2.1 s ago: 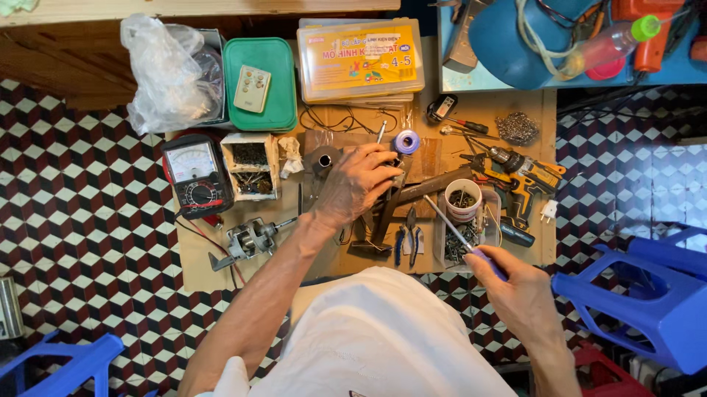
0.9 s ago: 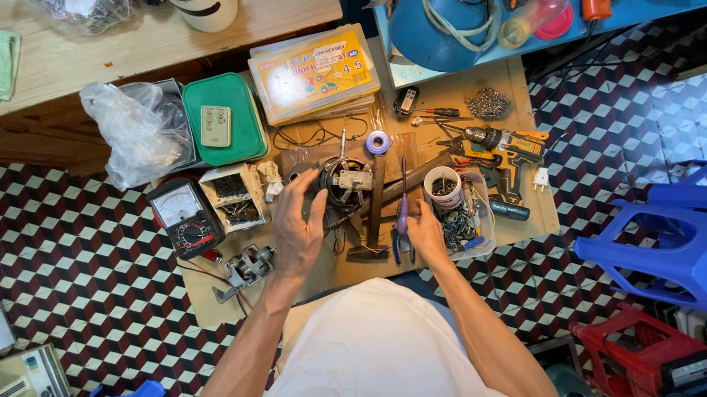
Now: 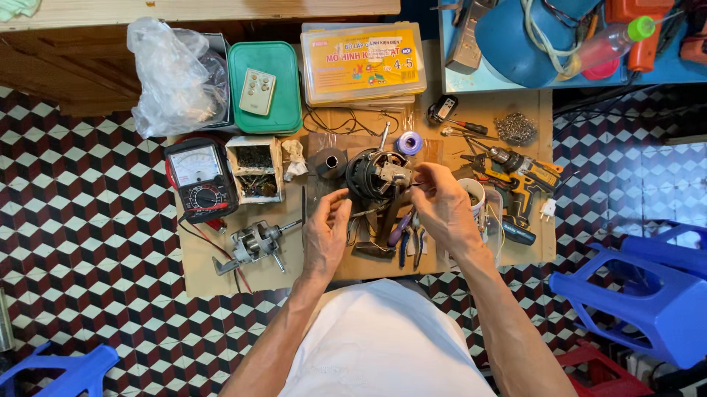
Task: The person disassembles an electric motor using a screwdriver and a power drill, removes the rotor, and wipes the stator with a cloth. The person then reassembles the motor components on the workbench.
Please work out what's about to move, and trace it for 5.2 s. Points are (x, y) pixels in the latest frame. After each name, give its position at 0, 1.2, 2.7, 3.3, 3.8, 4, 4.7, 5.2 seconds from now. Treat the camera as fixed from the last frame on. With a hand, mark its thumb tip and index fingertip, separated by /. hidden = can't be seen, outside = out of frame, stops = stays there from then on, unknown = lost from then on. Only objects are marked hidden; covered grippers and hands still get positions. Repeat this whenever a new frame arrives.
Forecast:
black electric fan motor with wires: (377, 176) (367, 176) (286, 232) (295, 238) (299, 232) (299, 231) (304, 225) (333, 187)
dirty crumpled cloth: hidden (411, 162) (413, 176) (415, 181) stops
left hand: (350, 204)/(346, 190) (404, 191)/(348, 142) (305, 239)/(275, 225) (314, 245)/(281, 232) (319, 237)/(285, 222) (320, 237)/(285, 220) (330, 230)/(286, 213) (367, 192)/(310, 169)
right hand: (413, 187)/(418, 165) (436, 192)/(426, 173) (418, 183)/(412, 174) (376, 205)/(356, 169) (378, 201)/(364, 189) (376, 205)/(366, 192) (383, 229)/(367, 192) (390, 221)/(376, 187)

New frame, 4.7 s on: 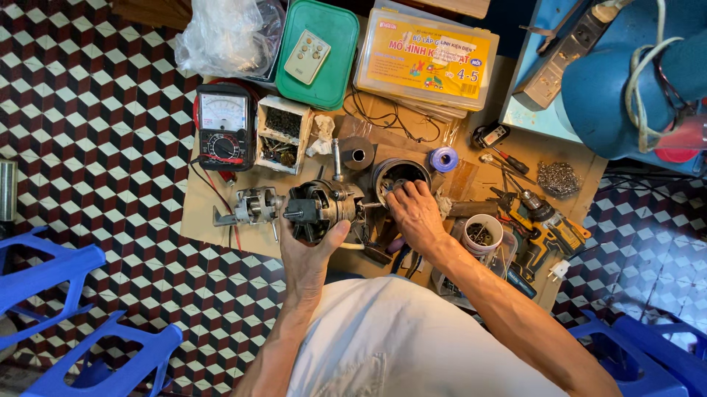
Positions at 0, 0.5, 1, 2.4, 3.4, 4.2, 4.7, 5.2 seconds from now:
black electric fan motor with wires: (319, 210) (364, 183) (390, 180) (409, 192) (396, 186) (393, 182) (402, 179) (406, 176)
left hand: (344, 226)/(305, 191) (393, 201)/(345, 156) (415, 200)/(372, 148) (429, 210)/(388, 165) (409, 217)/(393, 154) (404, 210)/(392, 155) (392, 205)/(386, 152) (385, 207)/(383, 158)
right hand: (393, 236)/(390, 195) (404, 232)/(402, 194) (421, 251)/(432, 226) (430, 235)/(441, 216) (411, 201)/(417, 198) (401, 180)/(415, 193) (381, 188)/(437, 168) (386, 187)/(444, 165)

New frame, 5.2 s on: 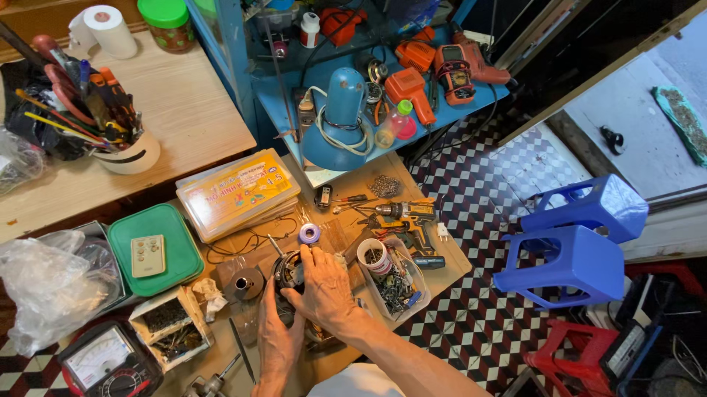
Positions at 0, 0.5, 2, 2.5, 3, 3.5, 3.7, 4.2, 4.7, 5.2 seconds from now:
black electric fan motor with wires: (292, 273) (315, 252) (315, 252) (315, 252) (301, 282) (297, 273) (316, 258) (307, 259) (311, 255) (318, 259)
red corded power drill: (477, 62) (477, 62) (487, 44) (487, 90) (488, 147) (489, 218) (485, 222) (482, 234) (476, 238) (476, 237)
left hand: (302, 307)/(268, 278) (290, 294)/(284, 279) unknown
right hand: (285, 294)/(304, 245) (379, 251)/(381, 232) (509, 62)/(506, 33) (506, 71)/(510, 47) unknown

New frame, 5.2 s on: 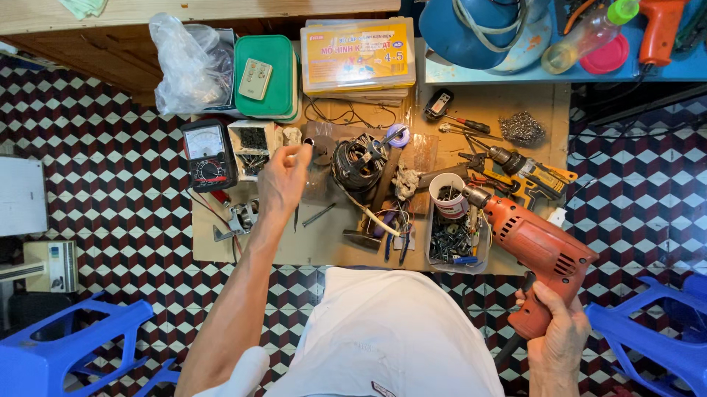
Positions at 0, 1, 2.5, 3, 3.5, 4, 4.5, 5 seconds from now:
red corded power drill: (537, 245) (521, 252) (542, 233) (538, 234) (530, 242) (531, 233) (529, 229) (531, 225)
left hand: (320, 155)/(303, 154) (356, 195)/(360, 139) (460, 166)/(482, 178) (459, 172)/(469, 187) (448, 182)/(455, 198) (456, 177)/(471, 189) (444, 167)/(460, 179) (457, 166)/(466, 176)
right hand: (539, 286)/(548, 271) (523, 286)/(526, 252) (572, 258)/(550, 219) (611, 256)/(569, 227) (612, 264)/(563, 223) (555, 260)/(562, 227) (559, 249)/(562, 222) (573, 238)/(557, 220)

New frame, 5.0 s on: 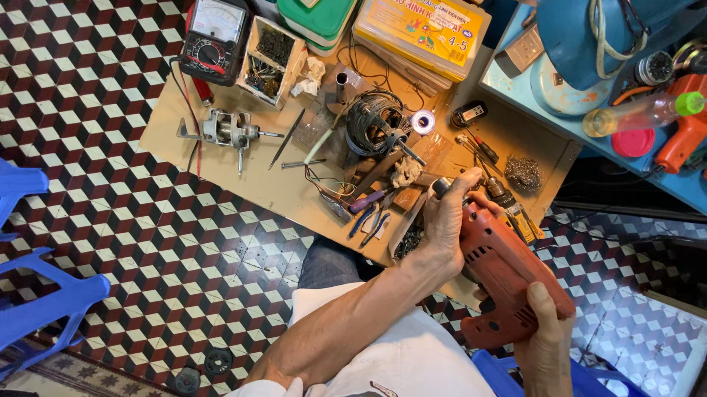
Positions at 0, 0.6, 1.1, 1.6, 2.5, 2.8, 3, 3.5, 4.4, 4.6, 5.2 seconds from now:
red corded power drill: (507, 262) (505, 257) (506, 253) (496, 239) (486, 223) stops
left hand: (478, 174)/(477, 189) (470, 171)/(469, 197) (447, 165)/(466, 181) (414, 176)/(443, 170) (407, 154)/(419, 155) (430, 156)/(444, 160) (449, 147)/(460, 166) (443, 143)/(448, 165) (449, 146)/(452, 164) (449, 146)/(456, 166) (448, 148)/(444, 166)
right hand: (536, 290)/(521, 268) (527, 278)/(518, 256) (534, 273)/(532, 252) (521, 258)/(522, 241) (505, 240)/(511, 220) (508, 237)/(511, 219) (513, 242)/(511, 221) (504, 264)/(497, 235) (503, 253)/(498, 233) (500, 254)/(498, 233) (495, 254)/(493, 235)

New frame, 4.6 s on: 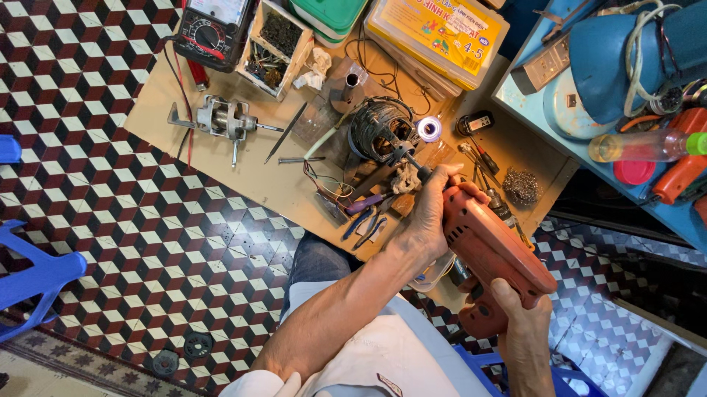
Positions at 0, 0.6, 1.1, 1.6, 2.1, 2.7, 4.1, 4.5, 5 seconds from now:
red corded power drill: (488, 246) (484, 247) (477, 251) (453, 256) (446, 247) stops
left hand: (457, 164)/(461, 185) (456, 166)/(449, 183) (450, 171)/(445, 187) (436, 171)/(434, 191) (377, 172)/(369, 152) (361, 156)/(394, 103) unknown
right hand: (495, 282)/(494, 257) (490, 282)/(489, 258) (476, 284)/(482, 261) (439, 292)/(485, 241) (435, 281)/(466, 246) (434, 273)/(462, 240) (436, 270)/(459, 239) stops

